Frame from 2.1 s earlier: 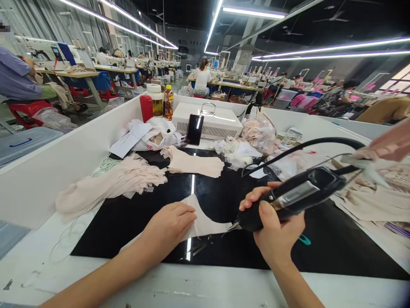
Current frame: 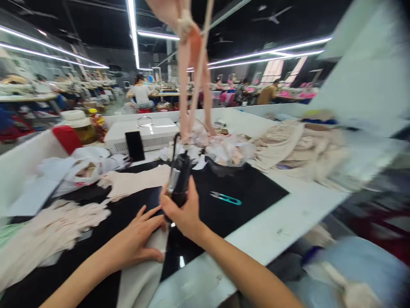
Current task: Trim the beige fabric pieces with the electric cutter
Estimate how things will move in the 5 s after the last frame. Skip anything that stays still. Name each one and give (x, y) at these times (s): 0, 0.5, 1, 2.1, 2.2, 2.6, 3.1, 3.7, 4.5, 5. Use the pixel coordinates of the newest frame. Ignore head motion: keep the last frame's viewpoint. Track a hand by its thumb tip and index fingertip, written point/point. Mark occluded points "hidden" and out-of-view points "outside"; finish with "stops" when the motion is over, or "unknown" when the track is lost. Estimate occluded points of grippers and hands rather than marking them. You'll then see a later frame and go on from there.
black electric cutter: (179, 181) (183, 180) (188, 179) (188, 186) (187, 186) (191, 190) (190, 190) (182, 189) (181, 190) (187, 190)
beige fabric piece: (142, 274) (144, 266) (147, 280) (144, 286) stops
left hand: (163, 253)/(166, 231) (161, 241)/(168, 226) (173, 254)/(170, 236) (172, 256)/(175, 232) (172, 256)/(175, 232) (173, 256)/(176, 231) (172, 256)/(176, 228) (170, 256)/(181, 221) (170, 256)/(176, 241) (168, 259)/(170, 249)

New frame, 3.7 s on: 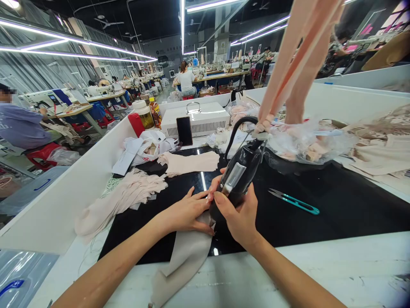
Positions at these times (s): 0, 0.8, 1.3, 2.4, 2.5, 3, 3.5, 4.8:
black electric cutter: (240, 175) (240, 177) (247, 178) (256, 182) (255, 182) (257, 190) (223, 162) (233, 168)
beige fabric piece: (190, 250) (188, 251) (189, 250) (192, 245) (194, 245) (199, 246) stops
left hand: (213, 235)/(225, 207) (213, 235)/(219, 224) (211, 236)/(213, 229) (194, 229)/(202, 227) (197, 221)/(203, 217) (198, 221)/(203, 219) (200, 221)/(204, 220) (199, 226)/(206, 223)
right hand: (210, 191)/(220, 180) (212, 188)/(222, 178) (217, 192)/(226, 181) (229, 193)/(237, 178) (230, 194)/(237, 179) (236, 197)/(243, 177) (202, 171)/(214, 159) (209, 178)/(219, 165)

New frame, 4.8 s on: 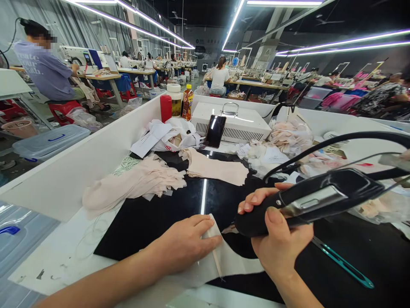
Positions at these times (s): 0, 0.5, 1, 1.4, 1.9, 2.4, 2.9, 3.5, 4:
black electric cutter: (306, 202) (310, 206) (315, 214) (301, 212) (316, 220) (365, 238) (374, 252) (345, 235) (326, 228)
beige fabric piece: (206, 264) (205, 262) (194, 245) (193, 243) (192, 243) (187, 245) (183, 249) stops
left hand: (210, 240)/(218, 238) (209, 242)/(217, 239) (219, 256)/(220, 260) (215, 257)/(222, 256) (214, 256)/(225, 256) (230, 269)/(236, 267) (239, 273)/(241, 267) (230, 272)/(240, 265) (233, 273)/(241, 262)
right hand: (263, 201)/(276, 188) (269, 207)/(281, 193) (281, 220)/(291, 202) (273, 220)/(284, 203) (278, 227)/(290, 209) (325, 242)/(334, 222) (332, 258)/(344, 234) (310, 245)/(322, 222) (293, 236)/(306, 215)

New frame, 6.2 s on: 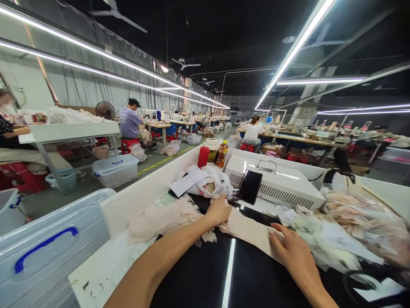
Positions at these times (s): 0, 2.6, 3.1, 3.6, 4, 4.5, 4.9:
beige fabric piece: (249, 229) (257, 231) stops
beige fabric piece: hidden outside outside (235, 296) (236, 304) (234, 303) (232, 304)
left hand: (234, 207)/(230, 200) (242, 285)/(219, 284) (228, 257)/(218, 268) outside outside outside outside

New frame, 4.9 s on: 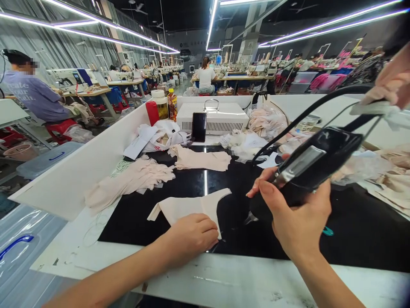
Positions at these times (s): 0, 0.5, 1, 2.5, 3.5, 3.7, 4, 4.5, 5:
black electric cutter: (306, 169) (291, 199) (286, 198) (285, 200) (284, 194) (285, 194) (283, 194) (297, 171) (300, 171)
beige fabric piece: (192, 210) (192, 209) (192, 208) (193, 208) (192, 208) (192, 208) (192, 208) (190, 214) (180, 221)
left hand: (220, 238)/(215, 241) (218, 233)/(218, 239) (220, 232)/(218, 236) (224, 233)/(220, 235) (224, 234)/(222, 236) (224, 234)/(222, 236) (223, 234)/(222, 235) (216, 245)/(214, 249) (226, 232)/(229, 234)
right hand: (254, 178)/(283, 169) (250, 211)/(261, 190) (246, 210)/(259, 190) (247, 209)/(261, 189) (244, 200)/(260, 186) (246, 200)/(262, 186) (242, 200)/(258, 187) (253, 183)/(273, 173) (258, 177)/(276, 170)

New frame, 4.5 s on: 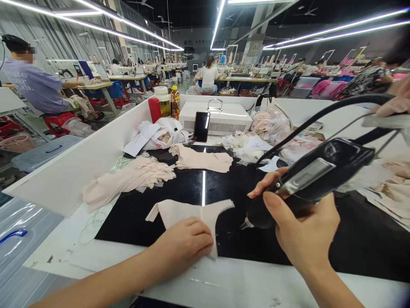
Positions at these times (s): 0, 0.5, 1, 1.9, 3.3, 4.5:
black electric cutter: (309, 178) (306, 179) (297, 183) (282, 177) (291, 187) (291, 184)
beige fabric piece: (190, 215) (179, 222) (176, 224) (175, 223) (174, 223) (182, 226)
left hand: (215, 247)/(213, 252) (226, 235)/(228, 237) (231, 226)/(228, 232) (230, 222)/(227, 229) (230, 224)/(227, 229) (217, 225)/(221, 229)
right hand: (259, 188)/(279, 178) (263, 181)/(282, 175) (255, 185)/(278, 181) (248, 183)/(266, 185) (254, 189)/(271, 188) (254, 185)/(271, 178)

